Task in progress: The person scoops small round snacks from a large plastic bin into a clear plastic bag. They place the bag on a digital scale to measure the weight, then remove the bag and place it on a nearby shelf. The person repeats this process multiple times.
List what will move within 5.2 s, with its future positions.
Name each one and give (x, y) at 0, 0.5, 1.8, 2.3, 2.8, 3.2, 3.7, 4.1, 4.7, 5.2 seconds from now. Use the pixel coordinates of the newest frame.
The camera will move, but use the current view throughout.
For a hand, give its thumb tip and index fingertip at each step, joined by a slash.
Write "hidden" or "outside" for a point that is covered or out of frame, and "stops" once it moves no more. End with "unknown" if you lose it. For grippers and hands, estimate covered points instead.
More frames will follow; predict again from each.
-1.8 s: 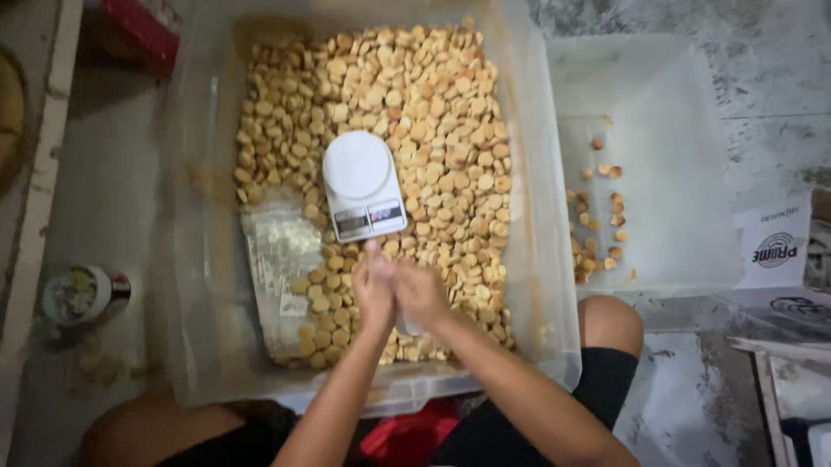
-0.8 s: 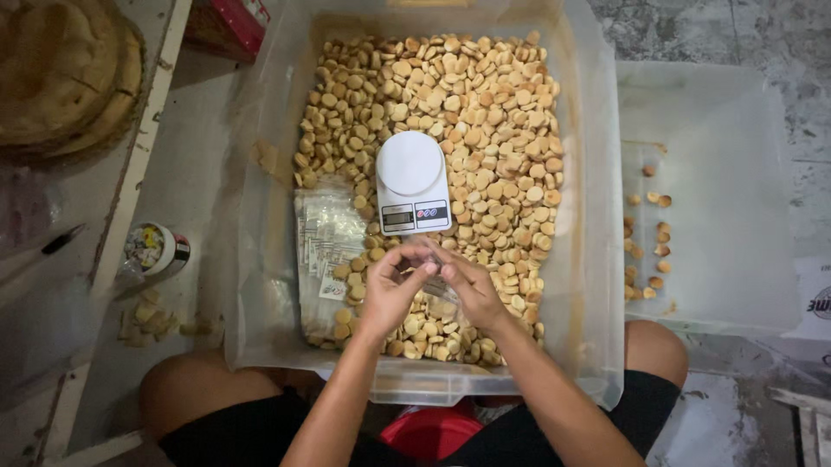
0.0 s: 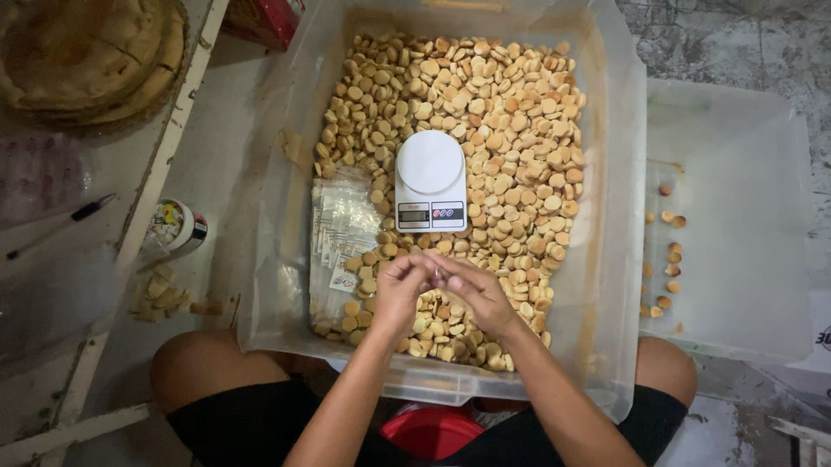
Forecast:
clear plastic bag with label: (438, 288) (448, 271) (473, 293) (495, 359) (499, 340) (498, 305) (478, 289) (469, 290) (439, 253) (412, 271)
left hand: (432, 264)/(437, 269) (433, 281)/(428, 278) (519, 364)/(545, 307) (471, 335)/(496, 288) (472, 324)/(475, 267) (471, 284)/(480, 260) (454, 278)/(460, 245) (452, 273)/(457, 252) (392, 234)/(413, 232) (354, 228)/(405, 226)
right hand: (452, 280)/(437, 257) (463, 273)/(461, 266) (448, 273)/(438, 248) (455, 338)/(439, 325) (458, 314)/(445, 310) (450, 302)/(439, 297) (425, 310)/(425, 292) (423, 284)/(419, 282) (505, 214)/(493, 215) (493, 270)/(495, 230)

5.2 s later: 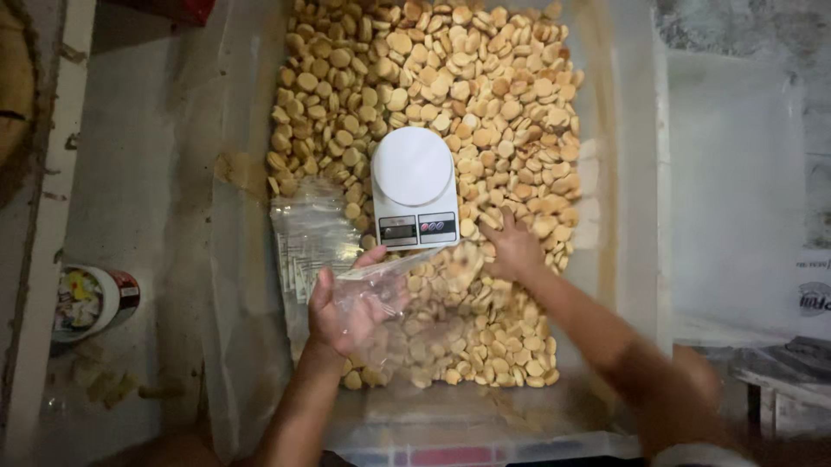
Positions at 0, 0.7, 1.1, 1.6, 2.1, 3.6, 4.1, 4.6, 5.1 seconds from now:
clear plastic bag with label: (400, 309) (403, 309) (399, 282) (386, 273) (403, 316) (407, 310) stops
handful of round golden snacks: hidden hidden (506, 308) (391, 284) (396, 300) (388, 297) stops
left hand: (321, 264)/(385, 248) (324, 250)/(394, 236) (331, 240)/(400, 231) (329, 236)/(391, 230) (339, 245)/(408, 251) (338, 252)/(400, 250) stops
right hand: (483, 271)/(482, 224) (471, 330)/(469, 313) (499, 316)/(485, 289) (399, 305)/(375, 260) (545, 198)/(543, 195) (478, 258)/(484, 246) (482, 269)/(481, 261) (481, 276)/(483, 277) (528, 231)/(526, 222)

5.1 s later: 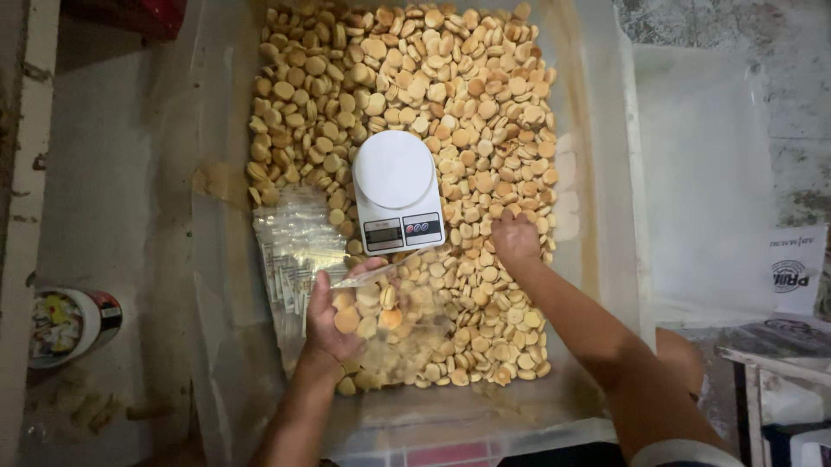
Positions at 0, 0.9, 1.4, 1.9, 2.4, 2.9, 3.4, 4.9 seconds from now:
clear plastic bag with label: (387, 315) (383, 317) (380, 309) (366, 316) (374, 299) (379, 310) (385, 327) (382, 286)
handful of browned round snacks: hidden (491, 155) (709, 185) hidden hidden hidden hidden hidden
left hand: (318, 265)/(381, 259) (318, 260)/(380, 255) (315, 259)/(378, 256) (302, 271)/(388, 261) (302, 267)/(373, 257) (310, 265)/(383, 259) (318, 266)/(391, 265) (309, 263)/(371, 250)
right hand: (507, 237)/(505, 229) (486, 161)/(497, 143) (737, 167)/(724, 160) (695, 201)/(712, 194) (430, 283)/(456, 241) (394, 341)/(400, 295) (405, 344)/(402, 312) (417, 299)/(424, 264)

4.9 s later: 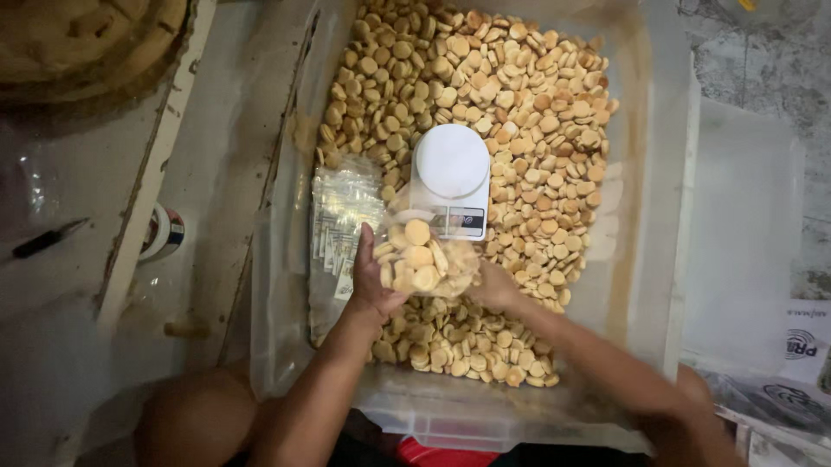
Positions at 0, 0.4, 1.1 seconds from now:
right hand: (449, 280)/(457, 250) (406, 301)/(401, 268) (429, 337)/(416, 306)

